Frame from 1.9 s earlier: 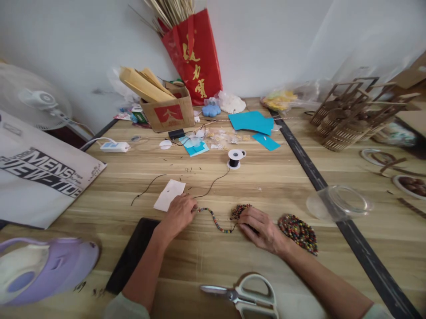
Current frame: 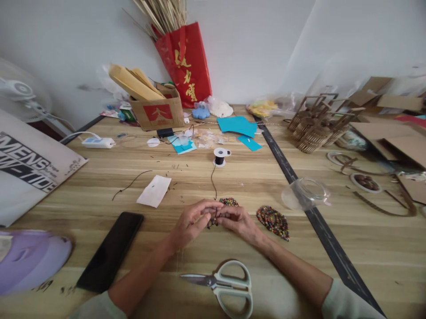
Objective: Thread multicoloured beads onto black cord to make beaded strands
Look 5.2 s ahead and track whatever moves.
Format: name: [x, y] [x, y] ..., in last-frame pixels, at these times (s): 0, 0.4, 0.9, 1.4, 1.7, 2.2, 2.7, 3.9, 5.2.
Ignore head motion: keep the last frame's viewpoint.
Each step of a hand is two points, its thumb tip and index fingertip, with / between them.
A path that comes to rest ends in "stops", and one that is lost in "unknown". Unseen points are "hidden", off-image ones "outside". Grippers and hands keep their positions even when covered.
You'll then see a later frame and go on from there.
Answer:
short multicoloured bead strand: [212, 222] [217, 231] [212, 231] stops
left hand: [213, 216]/[223, 207] [211, 219]/[223, 208] [213, 217]/[217, 218] [215, 220]/[218, 217] [218, 220]/[218, 219] stops

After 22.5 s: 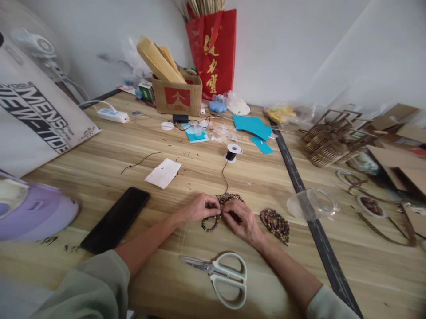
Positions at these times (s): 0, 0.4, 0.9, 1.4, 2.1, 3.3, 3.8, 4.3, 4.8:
left hand: [220, 213]/[219, 216] [221, 212]/[218, 212] [223, 211]/[218, 208] [223, 213]/[218, 209] [223, 209]/[220, 208] [211, 210]/[221, 205] [214, 212]/[218, 213] [215, 214]/[220, 215] [214, 214]/[218, 217]

